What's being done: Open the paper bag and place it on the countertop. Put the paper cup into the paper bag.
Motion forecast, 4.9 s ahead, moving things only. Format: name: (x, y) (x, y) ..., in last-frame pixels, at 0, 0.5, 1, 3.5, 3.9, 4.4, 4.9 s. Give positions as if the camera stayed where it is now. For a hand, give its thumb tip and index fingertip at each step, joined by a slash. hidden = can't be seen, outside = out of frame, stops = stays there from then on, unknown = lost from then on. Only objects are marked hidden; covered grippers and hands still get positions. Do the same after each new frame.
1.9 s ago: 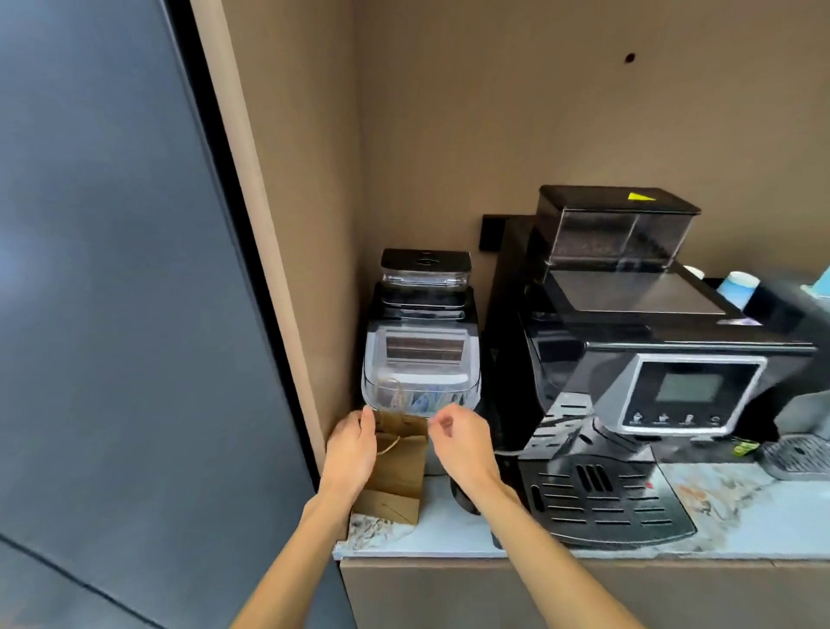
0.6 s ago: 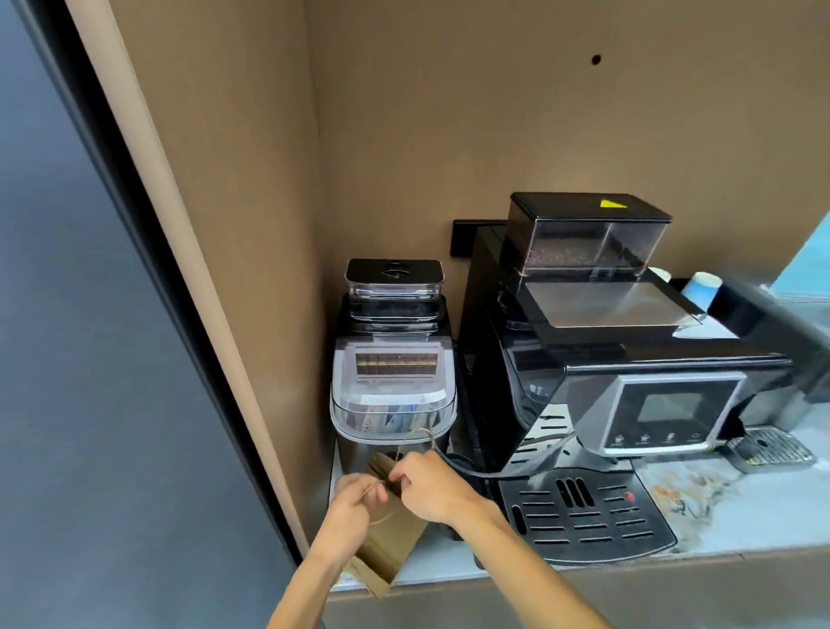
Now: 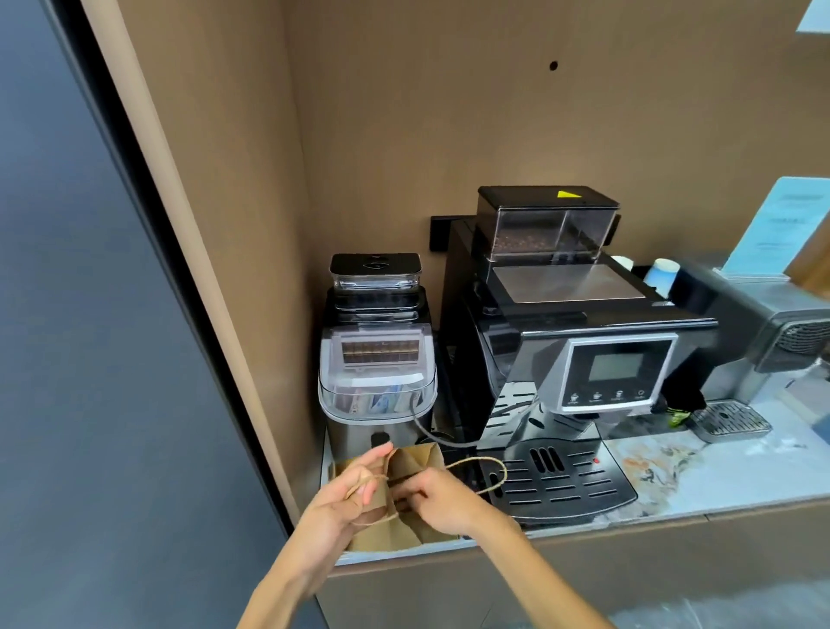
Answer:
brown paper bag: (393, 503) (529, 600) outside hidden (733, 402) (716, 406) (717, 397)
left hand: (365, 517)/(358, 519) (497, 602)/(495, 571) outside unknown
right hand: (415, 496)/(387, 508) (462, 600)/(455, 560) outside unknown

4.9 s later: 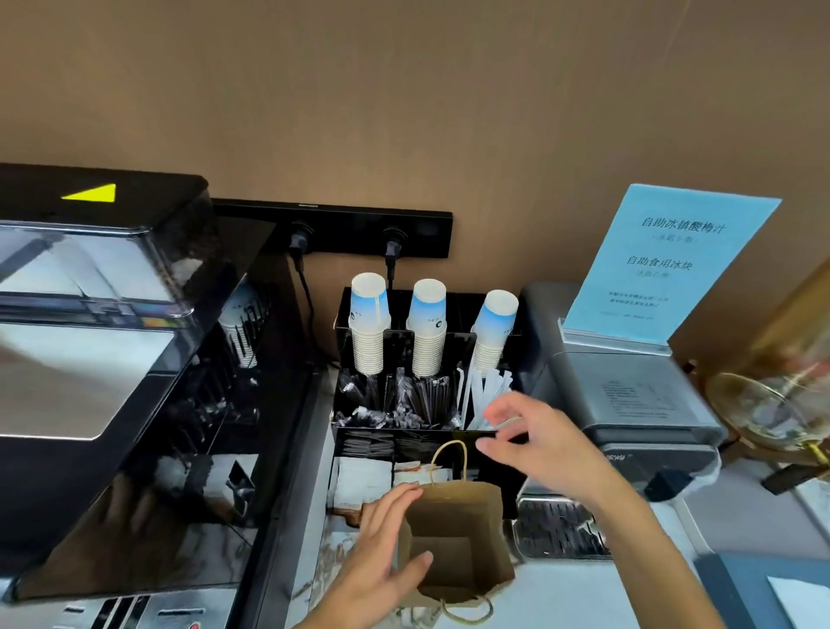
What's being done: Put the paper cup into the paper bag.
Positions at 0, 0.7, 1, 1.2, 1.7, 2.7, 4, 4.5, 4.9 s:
brown paper bag: (454, 545) (455, 537) (456, 537) (457, 536) (454, 542) (450, 558) hidden (482, 542) (478, 537)
blue and white paper cup: (370, 300) (365, 306) (365, 278) (382, 245) (437, 335) (458, 540) hidden hidden hidden
right hand: (476, 448)/(480, 422) (354, 290)/(365, 281) (354, 263)/(364, 259) (382, 227)/(397, 217) (443, 376)/(471, 317) (480, 587)/(423, 494) unknown

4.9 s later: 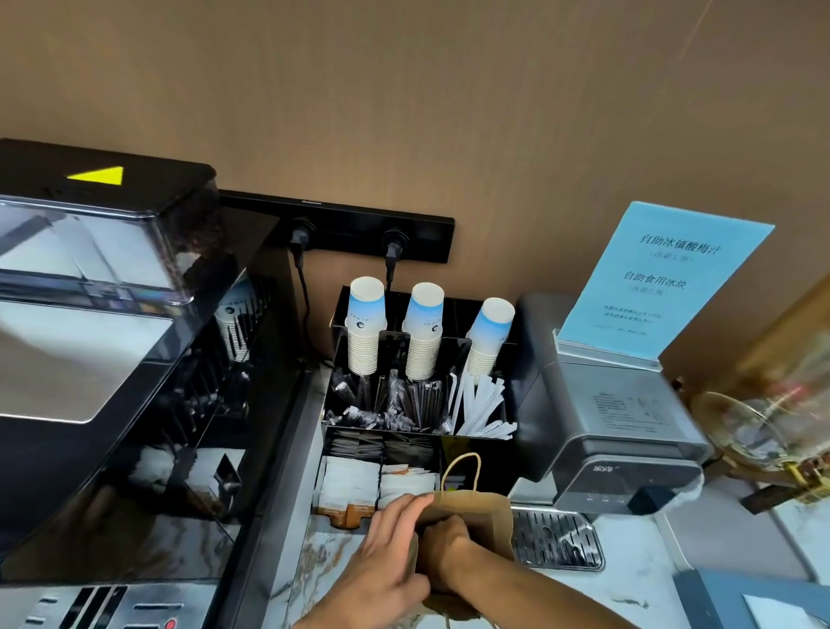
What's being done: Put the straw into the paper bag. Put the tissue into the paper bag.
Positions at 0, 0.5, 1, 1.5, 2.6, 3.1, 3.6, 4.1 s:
black wrapped straw: hidden hidden (349, 410) (354, 409) (503, 492) hidden hidden hidden
left hand: (427, 576)/(440, 490) (436, 573)/(436, 491) (443, 566)/(437, 487) (441, 563)/(434, 488) (443, 562)/(435, 487) (440, 578)/(435, 486) (436, 580)/(440, 484) (427, 573)/(436, 486)

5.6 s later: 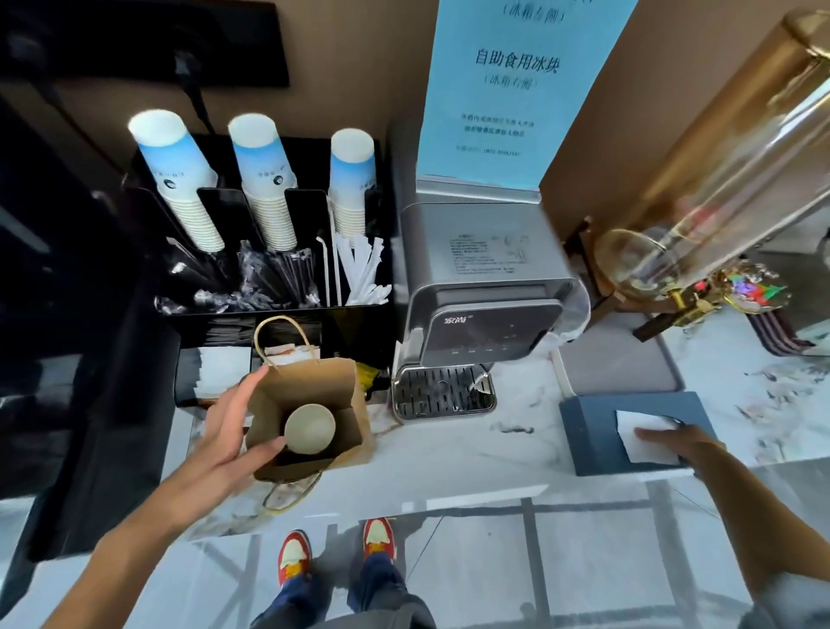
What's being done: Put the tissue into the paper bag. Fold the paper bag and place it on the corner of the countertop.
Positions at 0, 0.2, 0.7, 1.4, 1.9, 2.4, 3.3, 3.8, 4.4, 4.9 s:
brown paper bag: (311, 419) (310, 418) (302, 419) (303, 424) (301, 423) (334, 430) (338, 428) (324, 443) (310, 446) (310, 449)
white tissue: (646, 437) (644, 438) (498, 419) hidden hidden hidden hidden hidden hidden hidden
left hand: (286, 439)/(269, 365) (286, 441)/(274, 365) (281, 440)/(268, 366) (281, 457)/(263, 375) (284, 463)/(269, 377) (320, 450)/(305, 376) (318, 474)/(317, 429) (305, 455)/(304, 438) (260, 446)/(270, 441) (286, 431)/(274, 422)
right hand: (630, 434)/(666, 431) (643, 438)/(665, 435) (513, 414)/(495, 405) (334, 412)/(345, 405) (340, 422)/(351, 412) (443, 402)/(420, 405) (361, 468)/(361, 425) (346, 445)/(343, 428) (361, 436)/(348, 428) (337, 433)/(339, 414)

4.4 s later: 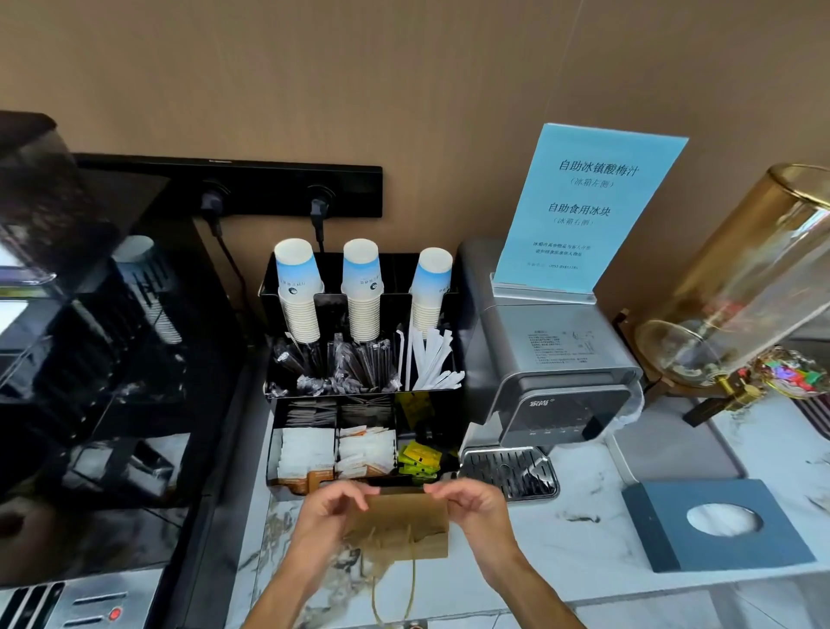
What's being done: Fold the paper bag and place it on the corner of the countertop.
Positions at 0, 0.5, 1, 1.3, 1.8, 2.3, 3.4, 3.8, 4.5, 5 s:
brown paper bag: (399, 525) (400, 529) (396, 533) (388, 527) (435, 549) outside outside outside outside outside
left hand: (350, 525)/(363, 519) (376, 510)/(368, 500) (381, 512)/(388, 514) (378, 501)/(379, 504) (431, 528)/(431, 511) outside outside outside outside outside
right hand: (444, 517)/(436, 507) (424, 513)/(426, 493) (389, 512)/(394, 504) (413, 506)/(409, 505) (486, 509)/(478, 503) outside outside outside outside outside

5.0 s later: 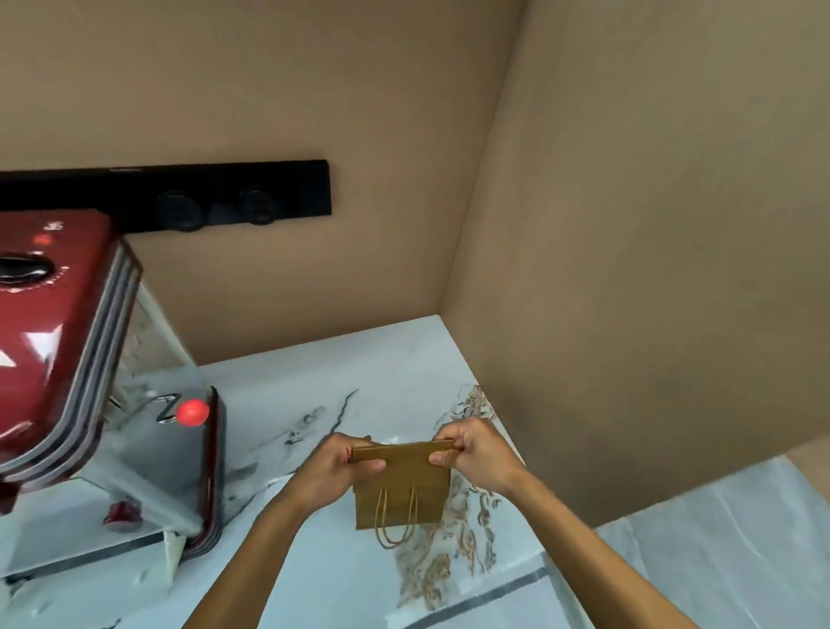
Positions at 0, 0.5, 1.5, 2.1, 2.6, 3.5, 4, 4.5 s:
brown paper bag: (402, 484) (387, 446) (388, 446) (388, 448) (389, 450) (388, 448) stops
left hand: (385, 465)/(392, 472) (359, 454)/(375, 438) (355, 441)/(359, 440) (353, 452)/(367, 443) (353, 449)/(374, 439) (350, 447)/(365, 439) (366, 440)/(372, 428) (368, 442)/(371, 428)
right hand: (431, 458)/(435, 464) (406, 427)/(409, 429) (403, 418)/(410, 423) (407, 420)/(395, 422) (395, 425)/(395, 427) (405, 417)/(417, 425) (403, 424)/(402, 421) (399, 419)/(403, 418)

